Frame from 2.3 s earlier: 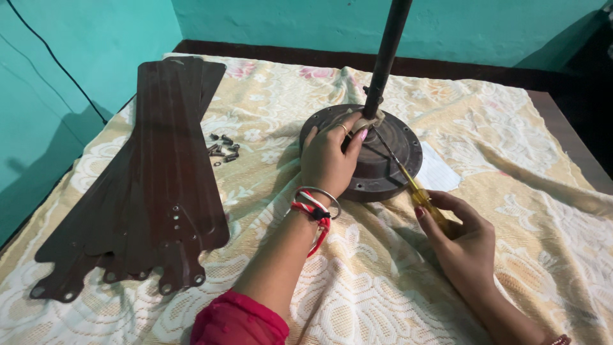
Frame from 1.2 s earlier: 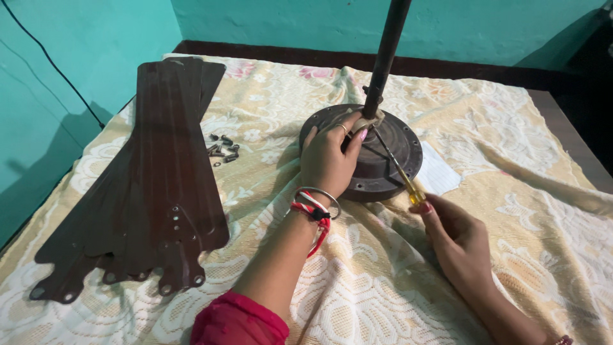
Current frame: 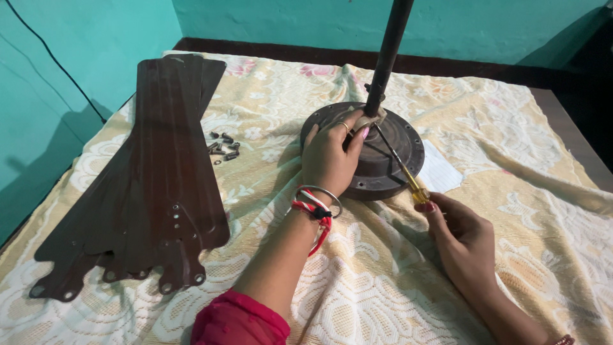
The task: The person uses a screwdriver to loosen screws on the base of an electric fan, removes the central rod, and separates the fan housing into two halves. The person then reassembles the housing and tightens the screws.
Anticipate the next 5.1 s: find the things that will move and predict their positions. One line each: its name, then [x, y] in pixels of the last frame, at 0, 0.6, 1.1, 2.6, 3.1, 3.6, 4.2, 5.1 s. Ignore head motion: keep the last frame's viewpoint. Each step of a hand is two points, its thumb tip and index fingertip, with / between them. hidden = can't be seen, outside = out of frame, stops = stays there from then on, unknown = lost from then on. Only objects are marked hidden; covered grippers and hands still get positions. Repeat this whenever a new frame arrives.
yellow-handled screwdriver: [415, 186] [414, 186] [414, 186] [413, 202] [415, 218] [402, 219] stops
small beige bracket: [372, 120] [372, 119] [372, 119] [372, 121] [372, 121] [370, 119] [341, 110] [293, 96]
left hand: [366, 128]/[362, 111] [364, 129]/[362, 112] [365, 129]/[362, 110] [365, 130]/[362, 111] [366, 131]/[362, 112] [367, 125]/[359, 111] [365, 122]/[360, 110] [282, 109]/[274, 98]
right hand: [429, 210]/[429, 195] [421, 214]/[429, 192] [429, 209]/[430, 195] [425, 222]/[429, 202] [438, 230]/[426, 201] [422, 169]/[419, 158] [375, 127]/[382, 120] [374, 143]/[374, 135]

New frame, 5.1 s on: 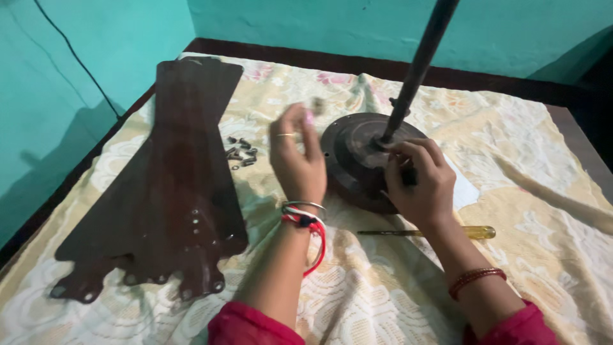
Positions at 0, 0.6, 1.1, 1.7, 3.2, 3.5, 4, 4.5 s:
round fan motor housing with central rod: [381, 149] [381, 149] [381, 149] [395, 151] [379, 143] stops
small beige bracket: [317, 105] hidden hidden [271, 153] stops
small metal screw: hidden hidden [239, 158] [251, 169] stops
left hand: [306, 118]/[300, 106] [312, 139]/[305, 120] [302, 167]/[315, 147] [331, 138]/[333, 128] [322, 146]/[317, 134] [326, 145]/[319, 133] [324, 145]/[316, 133] [362, 158]/[361, 121]
right hand: [394, 156]/[395, 148] [352, 140]/[346, 131] [245, 157]/[237, 151] [345, 139]/[344, 132] [458, 18]/[418, 53] outside/[449, 70] [471, 24]/[420, 51] [459, 6]/[430, 62]

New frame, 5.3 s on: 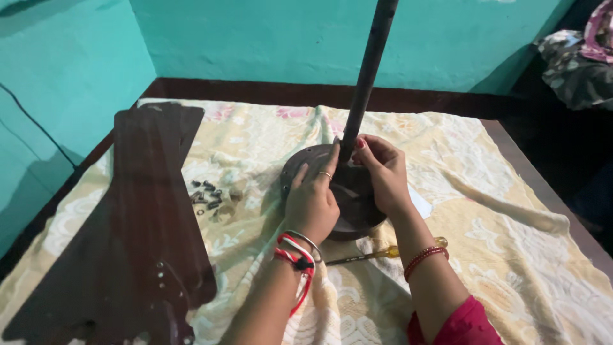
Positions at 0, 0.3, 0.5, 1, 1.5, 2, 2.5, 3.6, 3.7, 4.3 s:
left hand: [325, 187]/[338, 142] [331, 184]/[345, 151] [353, 159]/[352, 151] [345, 147]/[343, 147] [342, 147]/[345, 147] [340, 149]/[339, 150] [339, 150]/[340, 150] [344, 149]/[343, 149] stops
right hand: [360, 143]/[354, 141] [363, 145]/[355, 141] [363, 147]/[354, 143] [360, 147]/[352, 141] [362, 150]/[358, 142] [365, 155]/[354, 143] [364, 153]/[356, 143] [365, 143]/[357, 145] stops

